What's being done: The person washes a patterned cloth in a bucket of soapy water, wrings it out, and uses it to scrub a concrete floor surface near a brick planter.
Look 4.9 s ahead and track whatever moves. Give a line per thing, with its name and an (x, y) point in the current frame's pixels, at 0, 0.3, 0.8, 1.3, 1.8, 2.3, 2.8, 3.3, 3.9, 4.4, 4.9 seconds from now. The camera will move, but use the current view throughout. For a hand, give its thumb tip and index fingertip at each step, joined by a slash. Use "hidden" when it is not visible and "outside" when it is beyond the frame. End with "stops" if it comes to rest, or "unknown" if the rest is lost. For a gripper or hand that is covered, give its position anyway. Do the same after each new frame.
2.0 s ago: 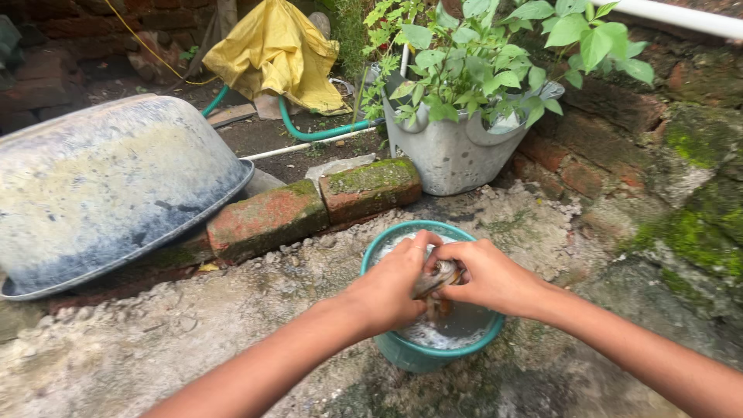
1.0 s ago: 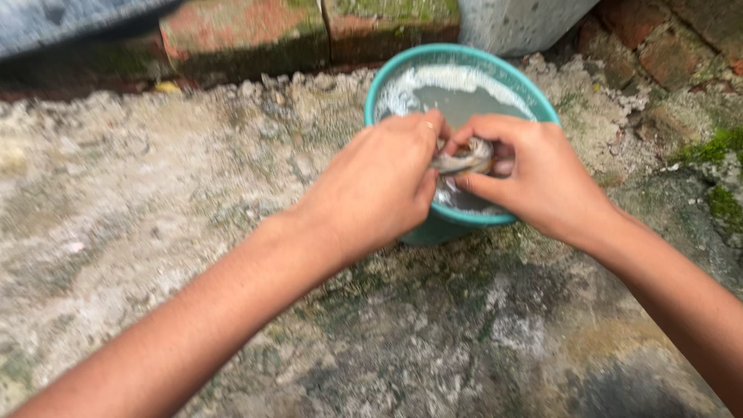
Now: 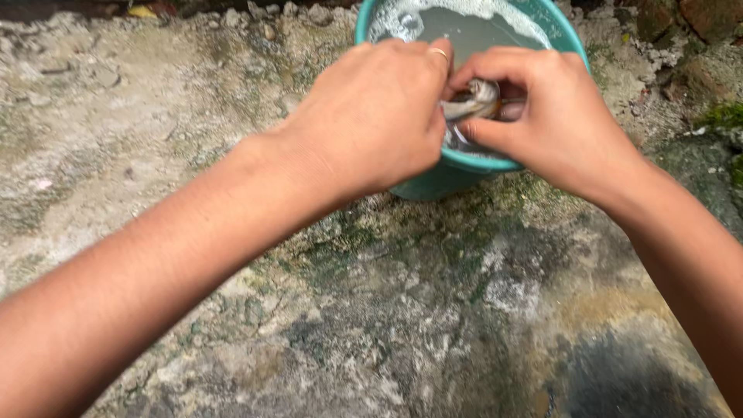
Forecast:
orange and white patterned cloth: (474, 102) (459, 111) (461, 114) (459, 129) (468, 122) (468, 125) (444, 130) (444, 112) (492, 27) (498, 57) (482, 14)
left hand: (418, 92)/(427, 67) (448, 191)/(408, 91) (417, 149)/(413, 90) (403, 158)/(413, 100) (412, 167)/(415, 104) (413, 164)/(415, 118) (419, 208)/(409, 114) (383, 166)/(404, 55) (509, 116)/(512, 56) (475, 59)/outside (483, 3)/outside
right hand: (469, 123)/(453, 92) (447, 133)/(435, 103) (453, 139)/(440, 127) (451, 151)/(433, 116) (465, 140)/(454, 109) (468, 144)/(448, 116) (449, 153)/(429, 113) (451, 124)/(425, 92) outside (543, 129)/(534, 27) (461, 83)/(448, 71)

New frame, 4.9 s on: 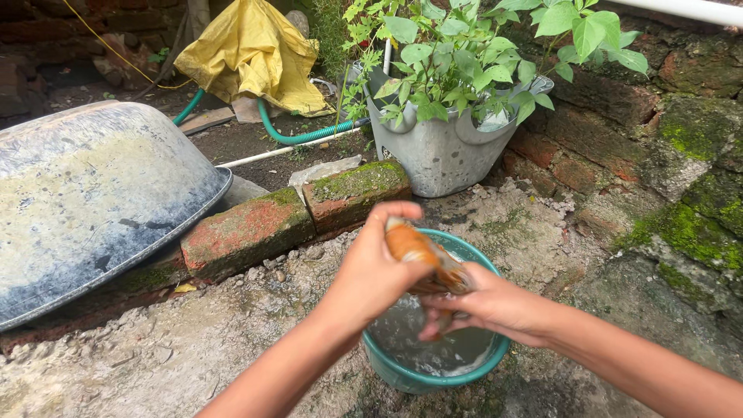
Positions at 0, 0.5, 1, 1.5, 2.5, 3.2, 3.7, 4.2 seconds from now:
orange and white patterned cloth: (427, 258) (428, 261) (464, 265) (464, 284) (437, 297) (409, 282) (131, 408) outside
left hand: (428, 267)/(415, 213) (455, 296)/(407, 243) (468, 303)/(435, 279) (425, 324)/(452, 259) (445, 309)/(433, 302) (423, 301)/(388, 284) outside/(107, 406) outside
right hand: (430, 297)/(417, 281) (440, 273)/(419, 243) (478, 287)/(447, 240) (451, 315)/(421, 283) (434, 292)/(429, 285) (404, 326)/(403, 266) outside/(141, 375) outside

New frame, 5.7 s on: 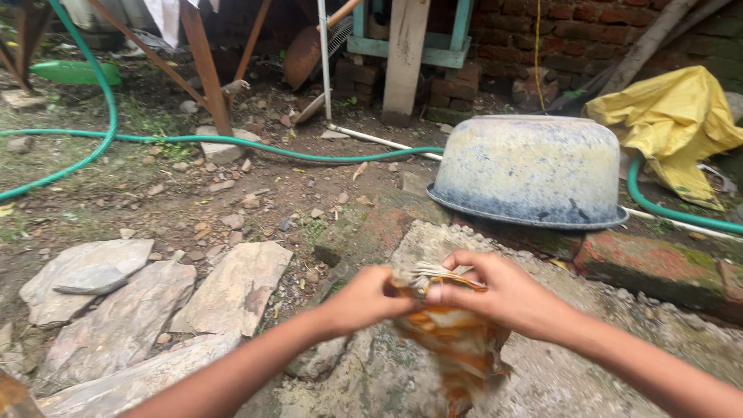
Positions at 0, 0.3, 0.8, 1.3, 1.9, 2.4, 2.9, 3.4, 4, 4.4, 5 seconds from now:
orange and white patterned cloth: (453, 331) (429, 338) (523, 342) (568, 351) (524, 397) (460, 365) (491, 395) (563, 344) outside (443, 344) outside
left hand: (425, 304)/(421, 303) (387, 314)/(375, 296) (437, 277)/(431, 271) (453, 225)/(458, 243) (463, 330)/(437, 295) (428, 352)/(417, 326) (397, 370)/(387, 348) (431, 372)/(417, 349) (383, 387)/(370, 361) (359, 379)/(343, 364) (374, 386)/(362, 362)
right hand: (438, 297)/(445, 294) (509, 340)/(510, 339) (620, 346)/(605, 332) (694, 309)/(666, 319) (608, 412)/(612, 365) (473, 399)/(456, 373) (533, 390)/(515, 394) (587, 391)/(583, 375) outside (446, 348)/(453, 329) outside

